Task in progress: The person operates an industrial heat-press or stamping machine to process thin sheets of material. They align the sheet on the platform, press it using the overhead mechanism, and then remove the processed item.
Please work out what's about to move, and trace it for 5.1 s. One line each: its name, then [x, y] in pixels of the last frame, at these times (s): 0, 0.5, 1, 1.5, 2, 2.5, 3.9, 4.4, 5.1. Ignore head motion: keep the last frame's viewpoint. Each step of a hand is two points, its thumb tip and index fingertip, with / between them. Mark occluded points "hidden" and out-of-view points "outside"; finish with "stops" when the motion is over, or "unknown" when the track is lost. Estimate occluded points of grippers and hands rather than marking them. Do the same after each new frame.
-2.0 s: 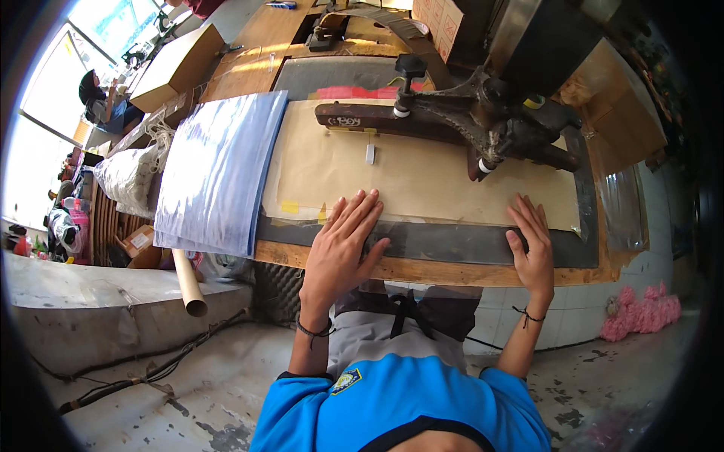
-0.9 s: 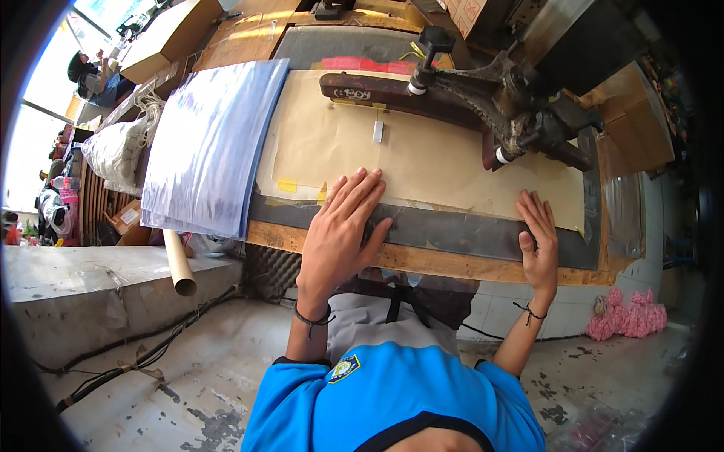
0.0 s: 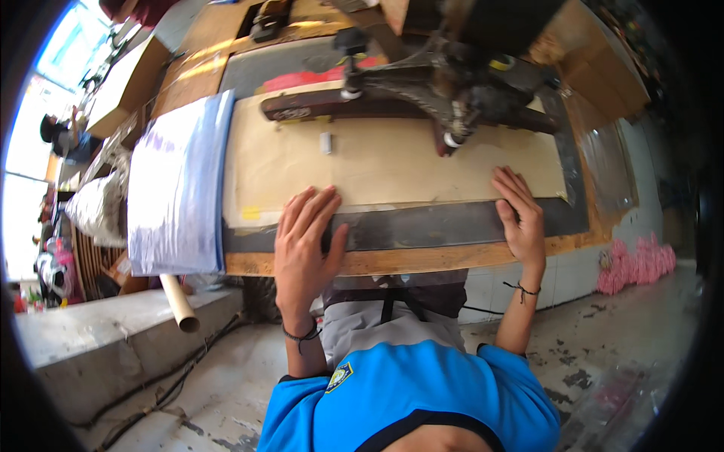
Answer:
left hand: [338, 226]/[338, 198] [338, 227]/[338, 197] [344, 224]/[341, 195] [343, 228]/[341, 197] [339, 228]/[342, 205] [331, 225]/[333, 214] [325, 214]/[327, 197] stops

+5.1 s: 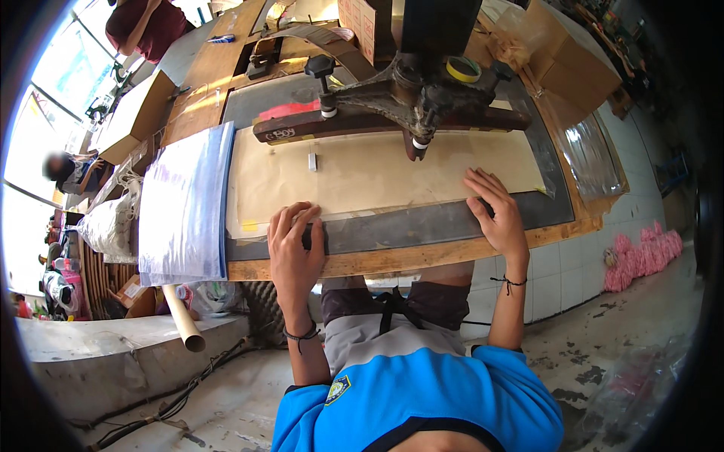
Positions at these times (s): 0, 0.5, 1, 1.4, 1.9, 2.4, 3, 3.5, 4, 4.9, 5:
left hand: [315, 222]/[315, 208] [325, 225]/[322, 205] [324, 225]/[322, 206] [323, 228]/[322, 208] [323, 227]/[323, 212] [332, 232]/[327, 207] [333, 229]/[326, 208] [334, 235]/[329, 212] [342, 240]/[335, 212] [332, 234]/[330, 209] [332, 234]/[330, 209]
right hand: [466, 200]/[466, 179] [464, 199]/[465, 176] [472, 196]/[471, 178] [471, 197]/[470, 180] [471, 196]/[469, 181] [472, 196]/[471, 179] [469, 194]/[470, 176] [482, 195]/[478, 183] [485, 195]/[483, 185] [472, 198]/[472, 182] [472, 199]/[472, 182]

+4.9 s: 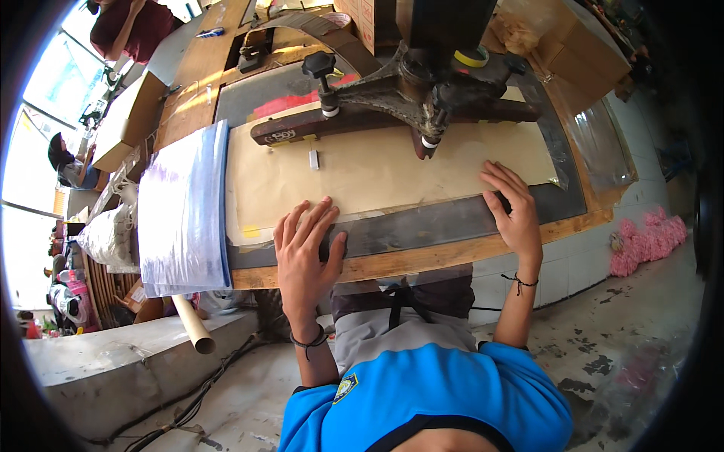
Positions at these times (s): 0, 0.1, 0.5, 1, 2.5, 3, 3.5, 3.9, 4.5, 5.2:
clear plastic sheet: [404, 217] [405, 217] [407, 223] [405, 232] [404, 226] [404, 226] [405, 225] [403, 225] [404, 220] [403, 216]
left hand: [338, 236]/[335, 210] [338, 236]/[334, 210] [334, 236]/[332, 217] [330, 249]/[329, 243] [338, 238]/[334, 213] [337, 237]/[334, 213] [338, 238]/[334, 214] [336, 239]/[333, 214] [337, 237]/[332, 210] [341, 234]/[333, 205]
right hand: [484, 193]/[482, 174] [484, 193]/[483, 175] [488, 193]/[486, 176] [499, 195]/[495, 185] [491, 205]/[491, 191] unknown

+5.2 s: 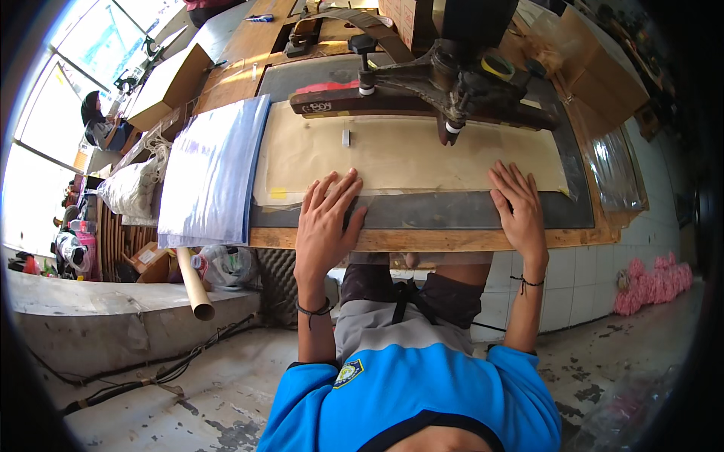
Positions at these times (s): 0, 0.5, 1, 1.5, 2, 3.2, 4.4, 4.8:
left hand: [361, 209]/[358, 181] [367, 213]/[366, 182] [368, 214]/[367, 182] [368, 222]/[370, 187] [372, 225]/[371, 191] [372, 233]/[371, 197] [366, 216]/[366, 183] [364, 217]/[365, 187]
right hand: [492, 191]/[490, 170] [501, 192]/[498, 172] [503, 191]/[500, 170] [507, 195]/[505, 176] [510, 196]/[507, 179] [513, 201]/[512, 186] [500, 195]/[501, 175] [498, 195]/[500, 175]

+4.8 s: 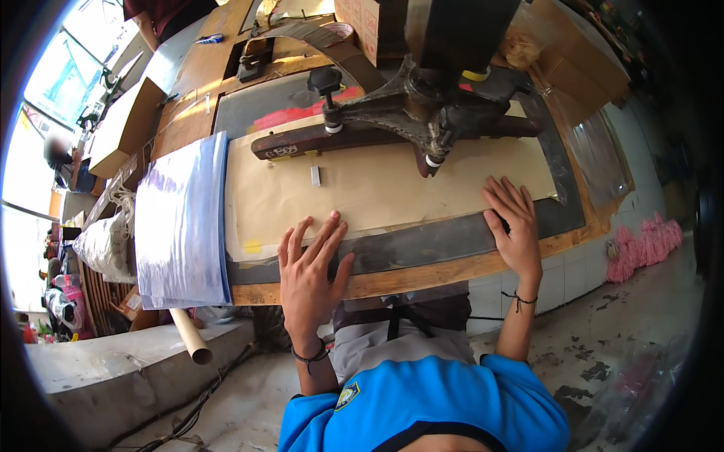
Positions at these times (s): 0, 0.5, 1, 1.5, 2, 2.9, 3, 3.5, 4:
clear plastic sheet: [407, 232] [402, 232] [402, 230] [403, 232] [401, 226] [407, 227] [407, 230] [409, 239] [416, 267]
left hand: [346, 258]/[343, 226] [343, 256]/[342, 232] [343, 256]/[342, 232] [343, 255]/[341, 231] [343, 252]/[340, 227] [353, 257]/[343, 220] [352, 258]/[344, 222] [353, 261]/[351, 237] [358, 287]/[354, 278]
right hand: [485, 211]/[484, 189] [485, 211]/[483, 189] [485, 211]/[483, 188] [484, 210]/[483, 188] [482, 210]/[482, 188] [473, 207]/[472, 177] [473, 206]/[472, 178] [479, 214]/[477, 187] [493, 244]/[488, 224]

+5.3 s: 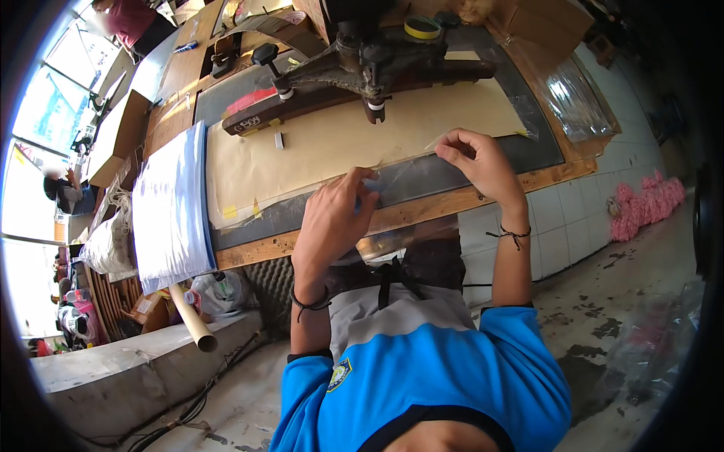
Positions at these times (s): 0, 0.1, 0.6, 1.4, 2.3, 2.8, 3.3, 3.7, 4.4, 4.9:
clear plastic sheet: [405, 198] [406, 183] [402, 155] [406, 122] [399, 111] [405, 119] [390, 84] [385, 74] [389, 66] [403, 152]
left hand: [382, 190]/[372, 175] [396, 180]/[388, 171] [391, 150]/[386, 154] [389, 118]/[391, 106] [381, 142]/[375, 138] [379, 157]/[372, 155] [281, 132]/[300, 139] [250, 112]/[289, 90] [281, 106]/[291, 102] [353, 130]/[359, 131]
right hand: [433, 151]/[437, 147] [426, 159]/[424, 158] [416, 160]/[407, 154] [417, 142]/[402, 129] [414, 122]/[404, 114] [418, 90]/[413, 86] [507, 51]/[496, 52] [516, 56]/[503, 56] [517, 56]/[505, 59] [445, 140]/[447, 123]

